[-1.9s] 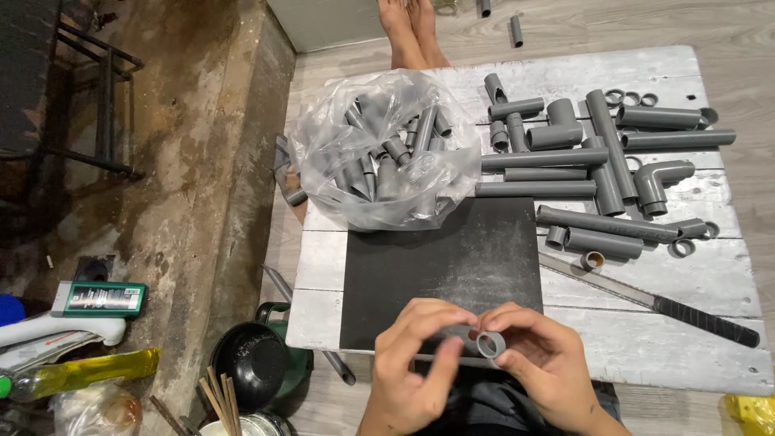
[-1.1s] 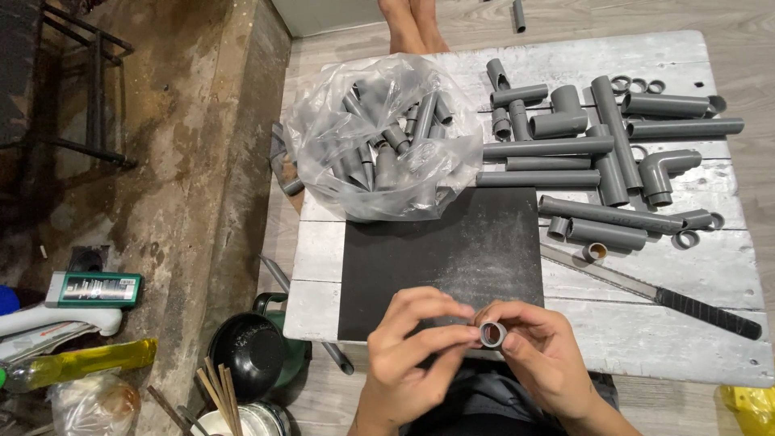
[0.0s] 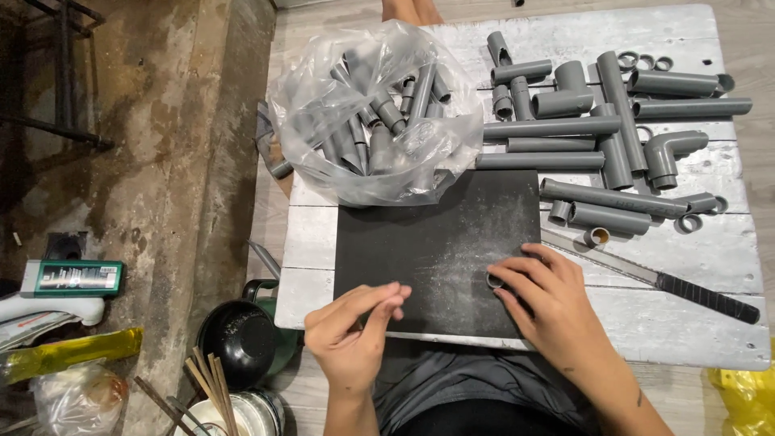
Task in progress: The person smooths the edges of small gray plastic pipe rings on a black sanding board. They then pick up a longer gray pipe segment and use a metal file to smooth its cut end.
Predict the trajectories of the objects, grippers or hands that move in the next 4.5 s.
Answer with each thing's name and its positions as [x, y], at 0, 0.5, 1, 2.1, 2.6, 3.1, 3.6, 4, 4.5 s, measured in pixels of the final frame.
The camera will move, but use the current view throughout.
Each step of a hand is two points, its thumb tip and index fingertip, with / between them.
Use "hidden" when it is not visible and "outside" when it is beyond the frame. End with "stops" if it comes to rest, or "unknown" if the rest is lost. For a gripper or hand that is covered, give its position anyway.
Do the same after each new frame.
small gray plastic pipe ring: [495, 280] [465, 298] stops
left hand: [402, 297]/[396, 284] [410, 280]/[421, 266] [418, 272]/[423, 247] [414, 274]/[429, 260] [413, 277]/[430, 263] [413, 276]/[429, 264] [412, 277]/[429, 265] [408, 278]/[425, 264] [404, 275]/[418, 270]
right hand: [498, 296]/[492, 272] [502, 330]/[510, 271] [511, 359]/[520, 294] [473, 382]/[459, 323] [486, 355]/[467, 310] [505, 326]/[492, 272] [506, 299]/[519, 240] [496, 298]/[503, 239] [469, 347]/[461, 278]

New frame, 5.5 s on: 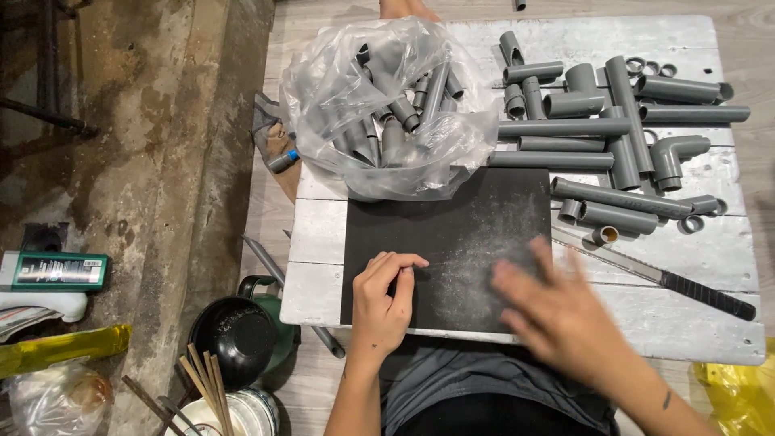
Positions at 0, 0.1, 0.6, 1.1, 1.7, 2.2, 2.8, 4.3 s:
small gray plastic pipe ring: hidden hidden [483, 302] [483, 302] [483, 302] [483, 302] [483, 302] [535, 279]
right hand: [503, 319]/[494, 272] [511, 303]/[518, 253] [490, 323]/[489, 278] [483, 324]/[477, 303] [477, 308]/[473, 295] [482, 330]/[480, 316] [538, 293]/[536, 280] [531, 301]/[532, 271]

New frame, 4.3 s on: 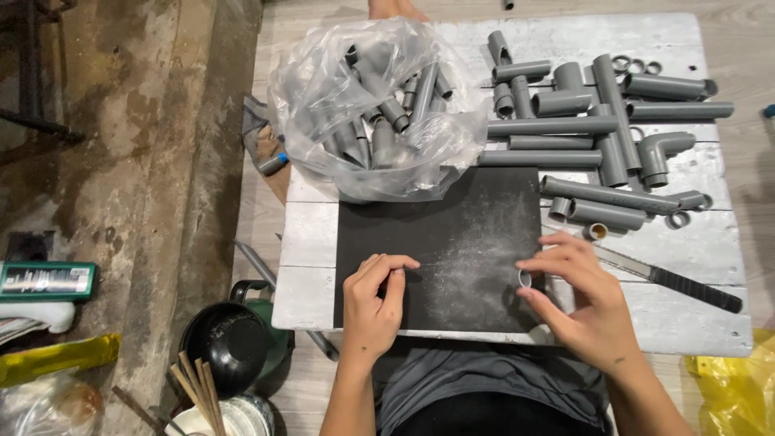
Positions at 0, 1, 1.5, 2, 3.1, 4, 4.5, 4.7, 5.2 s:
small gray plastic pipe ring: [524, 279] [519, 355] [508, 297] [497, 276] hidden hidden hidden hidden hidden
left hand: [401, 274]/[417, 268] [399, 274]/[415, 268] [398, 275]/[415, 268] [397, 275]/[415, 268] [398, 274]/[416, 268] [403, 273]/[418, 266] [415, 267]/[423, 261] stops
right hand: [521, 300]/[521, 271] [513, 379]/[518, 345] [511, 321]/[509, 290] [531, 294]/[533, 253] [510, 337]/[522, 264] [472, 396]/[477, 314] [504, 365]/[516, 290] [455, 386]/[460, 309] [464, 388]/[471, 313]

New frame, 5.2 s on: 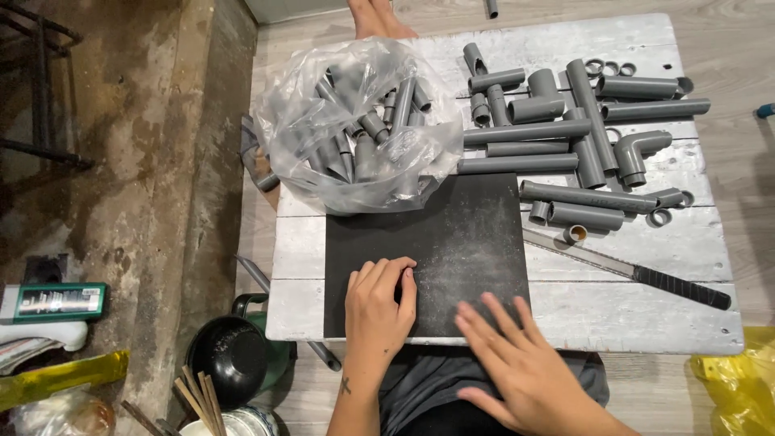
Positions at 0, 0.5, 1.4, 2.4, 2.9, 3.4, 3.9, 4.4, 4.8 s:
small gray plastic pipe ring: hidden hidden hidden hidden [504, 294] [507, 315] [510, 350] [507, 351] [496, 287]
right hand: [456, 393]/[460, 318] [471, 394]/[478, 318] [475, 331]/[485, 271] [456, 316]/[450, 269] [513, 310]/[502, 279] [513, 327]/[508, 294] [516, 371]/[519, 318] [513, 368]/[522, 318] [498, 301]/[497, 270]

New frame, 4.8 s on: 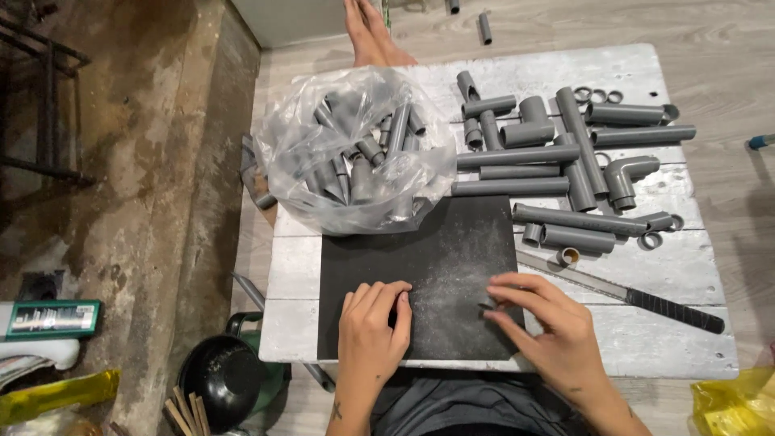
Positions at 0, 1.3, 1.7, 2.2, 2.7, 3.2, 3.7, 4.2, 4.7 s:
small gray plastic pipe ring: [488, 308] [492, 325] hidden hidden hidden hidden hidden hidden hidden
right hand: [490, 322]/[488, 291] [489, 346]/[483, 331] [496, 339]/[481, 330] [510, 300]/[503, 295] [471, 349]/[457, 336] [507, 286]/[491, 286] [461, 341]/[446, 331] [460, 335]/[450, 325] [458, 330]/[447, 320]

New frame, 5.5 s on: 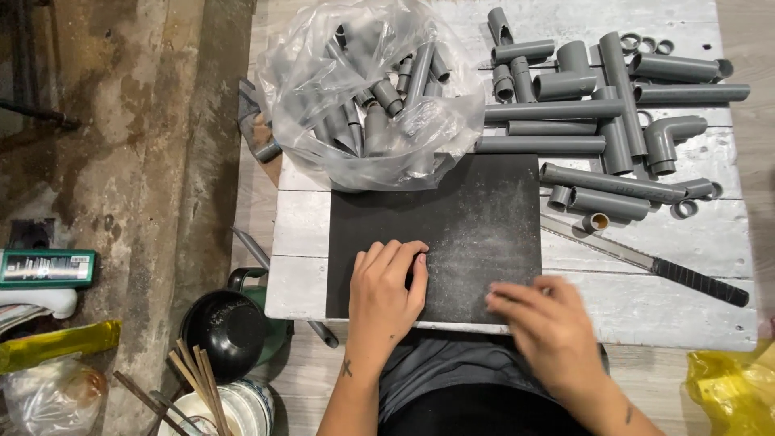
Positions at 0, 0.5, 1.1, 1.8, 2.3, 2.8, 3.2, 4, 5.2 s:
right hand: [505, 316]/[489, 302] [505, 313]/[495, 303] [491, 322]/[481, 311] [456, 283]/[446, 274] [464, 297]/[455, 285] [464, 314]/[456, 298] [520, 290]/[513, 279] [455, 271]/[448, 263] [495, 271]/[481, 273]

